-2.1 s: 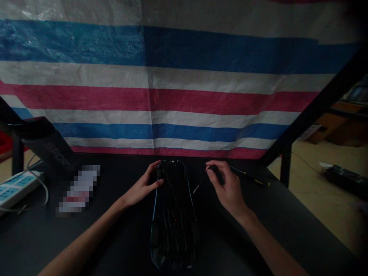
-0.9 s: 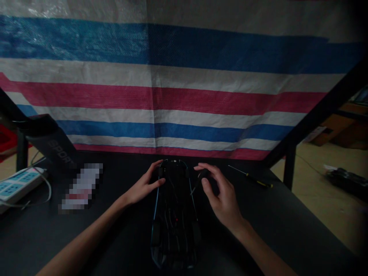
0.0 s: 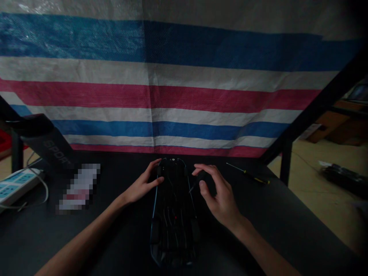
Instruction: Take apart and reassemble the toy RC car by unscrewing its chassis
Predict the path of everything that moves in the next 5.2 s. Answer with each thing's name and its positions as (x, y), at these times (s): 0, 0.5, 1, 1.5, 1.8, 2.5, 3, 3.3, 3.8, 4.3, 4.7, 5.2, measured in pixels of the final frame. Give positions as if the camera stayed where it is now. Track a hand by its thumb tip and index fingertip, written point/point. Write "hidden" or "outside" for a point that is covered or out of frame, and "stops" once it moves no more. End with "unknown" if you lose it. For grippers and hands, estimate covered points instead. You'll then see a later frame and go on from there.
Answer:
red and black screwdriver: (199, 179) (200, 180) (201, 182) (202, 179) (202, 181) (204, 184) stops
right hand: (200, 181)/(195, 168) (198, 183)/(196, 171) (200, 183)/(193, 168) (201, 181)/(197, 161) (203, 182)/(196, 167) (204, 183)/(196, 174) (203, 181)/(199, 176) (203, 180)/(198, 172) (206, 180)/(198, 170) (202, 182)/(198, 176) (201, 183)/(197, 176) (201, 183)/(195, 172)

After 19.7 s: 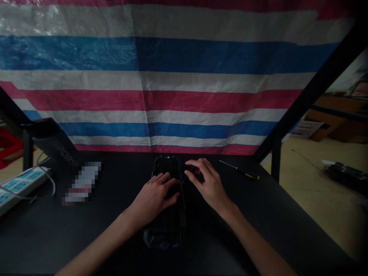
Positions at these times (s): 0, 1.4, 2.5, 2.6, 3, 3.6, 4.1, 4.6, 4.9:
right hand: (187, 173)/(184, 164) (190, 172)/(187, 165) (190, 172)/(187, 171) (190, 173)/(188, 170) (195, 177)/(188, 171) (188, 176)/(187, 169) (196, 179)/(191, 172) (190, 175)/(189, 172) (192, 176)/(189, 173)

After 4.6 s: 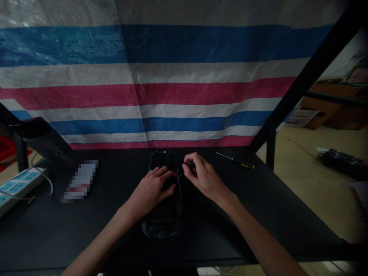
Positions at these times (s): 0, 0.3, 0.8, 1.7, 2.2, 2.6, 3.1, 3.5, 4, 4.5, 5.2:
red and black screwdriver: (188, 169) (189, 170) (188, 169) (187, 169) (186, 165) (187, 161) (188, 170) (185, 173) stops
left hand: (175, 186)/(178, 178) (175, 186)/(178, 178) (175, 186)/(178, 179) (176, 186)/(178, 179) (176, 186)/(178, 178) (175, 186)/(178, 178) (175, 187)/(178, 181) (176, 182)/(178, 180) (178, 180)/(175, 180) (176, 177)/(175, 180) (178, 171)/(178, 172)
right hand: (185, 168)/(184, 165) (187, 168)/(185, 165) (185, 166)/(182, 165) (187, 168)/(182, 163) (184, 167)/(182, 156) (190, 160)/(185, 149) (186, 166)/(180, 157) (183, 169)/(176, 160) stops

